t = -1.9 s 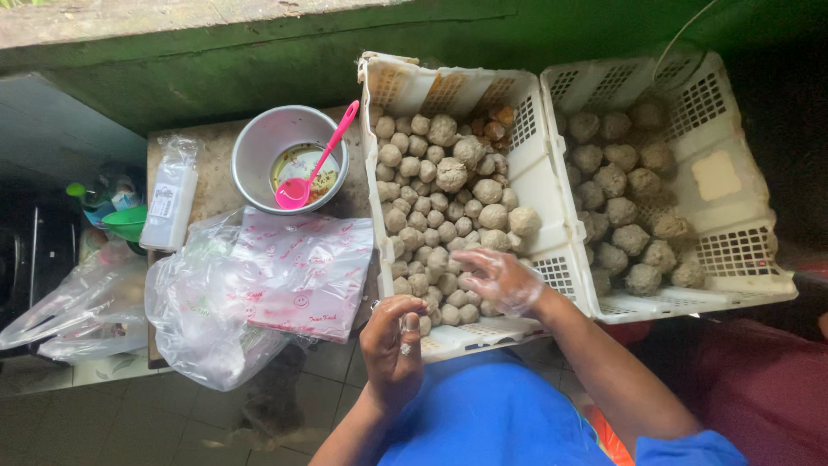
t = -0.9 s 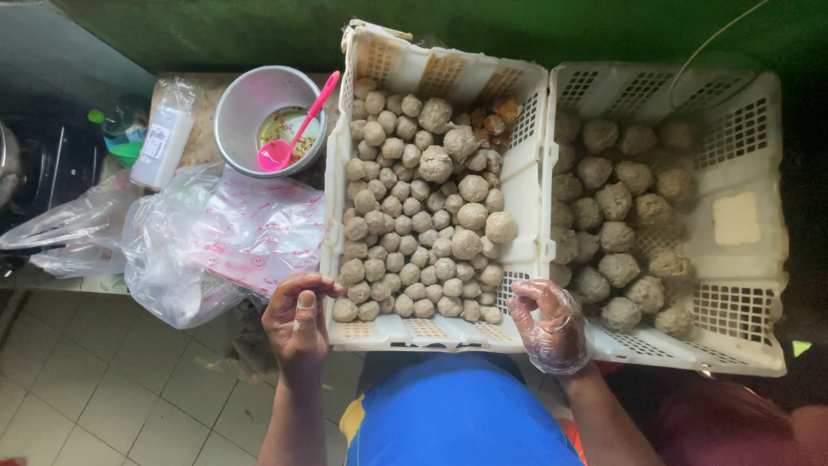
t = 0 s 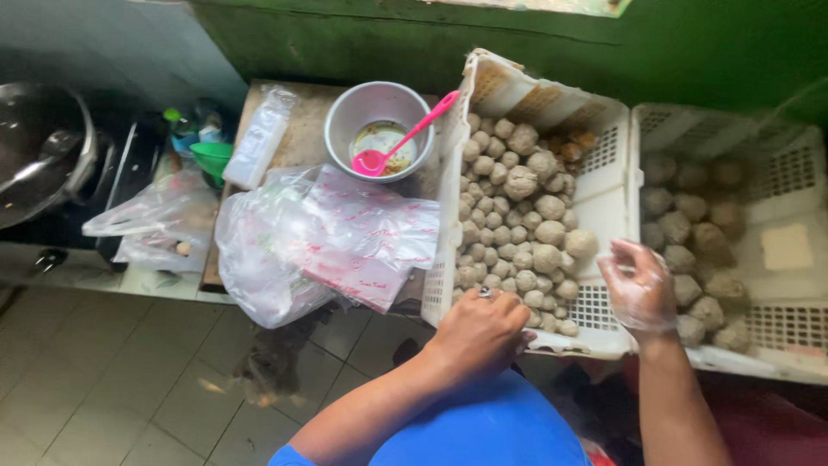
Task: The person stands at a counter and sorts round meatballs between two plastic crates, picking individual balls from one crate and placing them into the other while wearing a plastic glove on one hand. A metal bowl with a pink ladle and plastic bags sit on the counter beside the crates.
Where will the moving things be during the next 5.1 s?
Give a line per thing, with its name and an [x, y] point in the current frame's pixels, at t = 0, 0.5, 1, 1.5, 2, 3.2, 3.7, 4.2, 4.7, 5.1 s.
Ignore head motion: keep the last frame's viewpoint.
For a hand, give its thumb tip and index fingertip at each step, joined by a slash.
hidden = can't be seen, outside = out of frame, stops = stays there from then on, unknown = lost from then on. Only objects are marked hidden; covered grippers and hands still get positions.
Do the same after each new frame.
left hand: [530, 340]/[513, 325] [535, 325]/[521, 312] [534, 316]/[524, 297] [528, 310]/[517, 294] [532, 306]/[522, 291] [508, 302]/[505, 299] [509, 301]/[504, 299] [514, 299]/[506, 293] [507, 294]/[500, 289] [508, 295]/[503, 292]
right hand: [603, 259]/[617, 243] [574, 253]/[570, 250] [606, 249]/[611, 231] [618, 284]/[620, 273] [640, 262]/[647, 233] [480, 258]/[481, 216] [472, 254]/[474, 210] [468, 146]/[481, 117] [461, 171]/[472, 155] [478, 224]/[478, 202]

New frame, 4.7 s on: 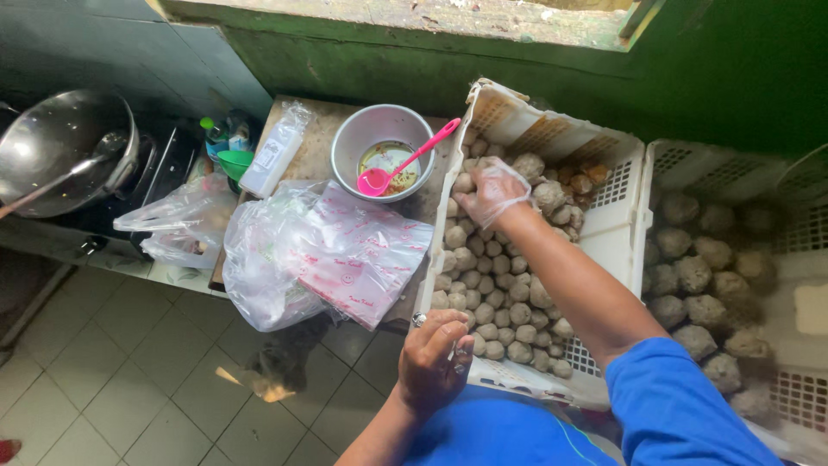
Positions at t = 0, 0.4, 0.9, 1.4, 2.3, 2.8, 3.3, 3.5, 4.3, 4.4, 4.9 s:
left hand: [472, 336]/[466, 330] [473, 337]/[468, 333] [472, 340]/[467, 337] [471, 341]/[468, 336] [474, 337]/[469, 332] [474, 335]/[469, 330] [475, 337]/[468, 332] [475, 339]/[470, 335] [469, 352]/[464, 349] [468, 357]/[463, 352] [454, 369]/[450, 363]
right hand: [459, 199]/[473, 183] [472, 254]/[478, 230] [459, 228]/[469, 212] [529, 196]/[552, 171] [559, 190]/[566, 169] [516, 190]/[535, 163] [582, 206]/[579, 207] [574, 190]/[568, 183] [586, 301]/[594, 286] [582, 300]/[592, 285] [578, 302]/[583, 294]

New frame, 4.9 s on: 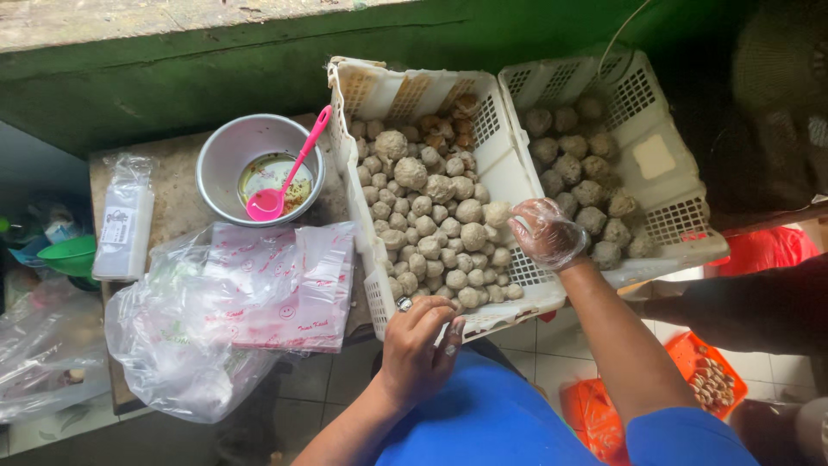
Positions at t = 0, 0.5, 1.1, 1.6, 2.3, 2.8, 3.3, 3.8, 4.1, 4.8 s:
smooth round meatball: [474, 236] [474, 236] [474, 236] [474, 236] [474, 236] [474, 236] [474, 236] [474, 236] [482, 204] hidden
large grey meatball: hidden hidden hidden hidden hidden hidden [530, 220] [517, 237] stops
left hand: [458, 322]/[452, 318] [449, 299]/[448, 286] [453, 286]/[447, 278] [446, 290]/[443, 279] [443, 283]/[441, 275] [451, 290]/[447, 281] stops
right hand: [511, 221]/[513, 212] [514, 226]/[516, 215] [501, 220]/[501, 222] [510, 278]/[497, 261] [476, 244]/[460, 224] [491, 192]/[491, 168] [513, 241]/[511, 232] [499, 234]/[502, 237] [473, 197]/[475, 205] [468, 196]/[468, 193]

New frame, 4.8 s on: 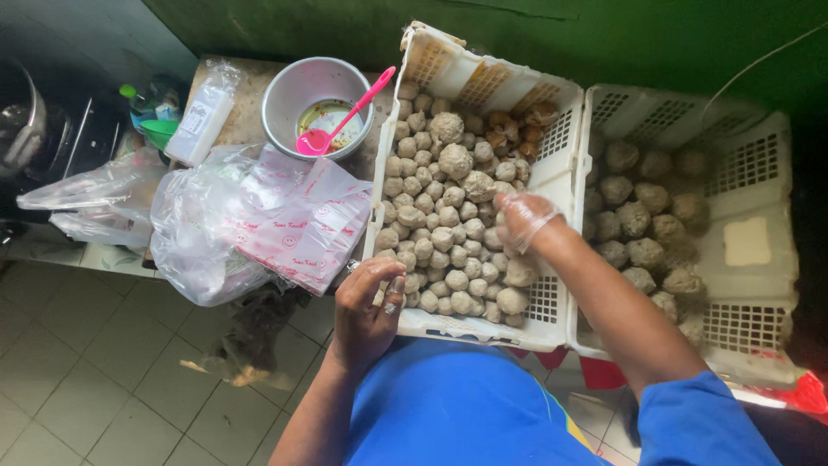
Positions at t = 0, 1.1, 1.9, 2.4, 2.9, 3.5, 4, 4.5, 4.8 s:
lumpy grey meatball: [506, 208] [506, 208] [500, 170] stops
right hand: [496, 209]/[500, 207] [498, 252]/[498, 246] [497, 167]/[497, 150] [494, 208]/[489, 193] [446, 252]/[459, 215] [422, 287]/[413, 247] [462, 276]/[448, 243] [443, 278]/[437, 266] [454, 225]/[447, 189]

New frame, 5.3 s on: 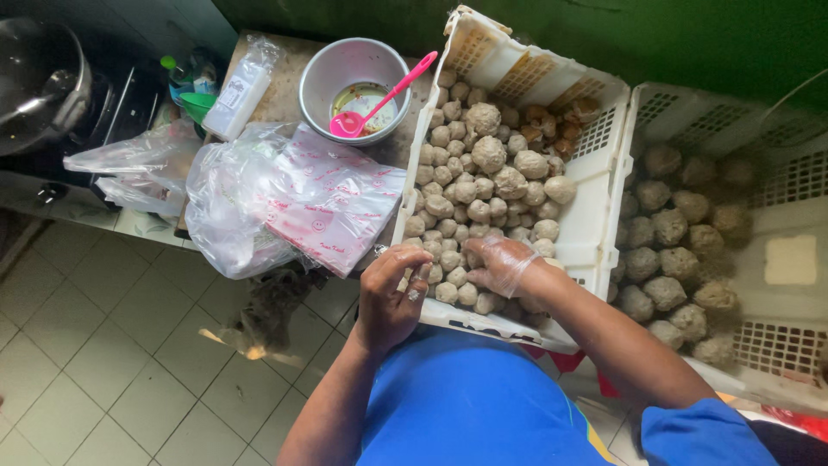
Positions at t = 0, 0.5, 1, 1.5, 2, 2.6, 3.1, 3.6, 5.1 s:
right hand: [470, 280]/[465, 248] [476, 282]/[468, 270] [488, 197]/[484, 184] [511, 266]/[518, 253] [500, 266]/[500, 255] [467, 202]/[462, 200] [519, 194]/[516, 183] [509, 296]/[504, 292] [476, 256]/[474, 223]

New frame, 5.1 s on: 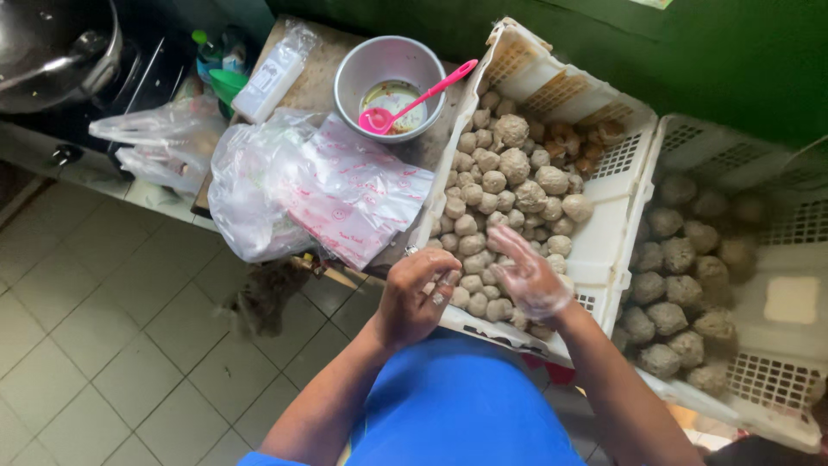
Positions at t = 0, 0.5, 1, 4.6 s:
left hand: [455, 277]/[455, 267] [418, 268]/[418, 270] [434, 313]/[414, 309] [180, 393]/[135, 379]
right hand: [492, 267]/[493, 234] [542, 309]/[552, 302] [532, 314]/[546, 307] [532, 304]/[542, 289]

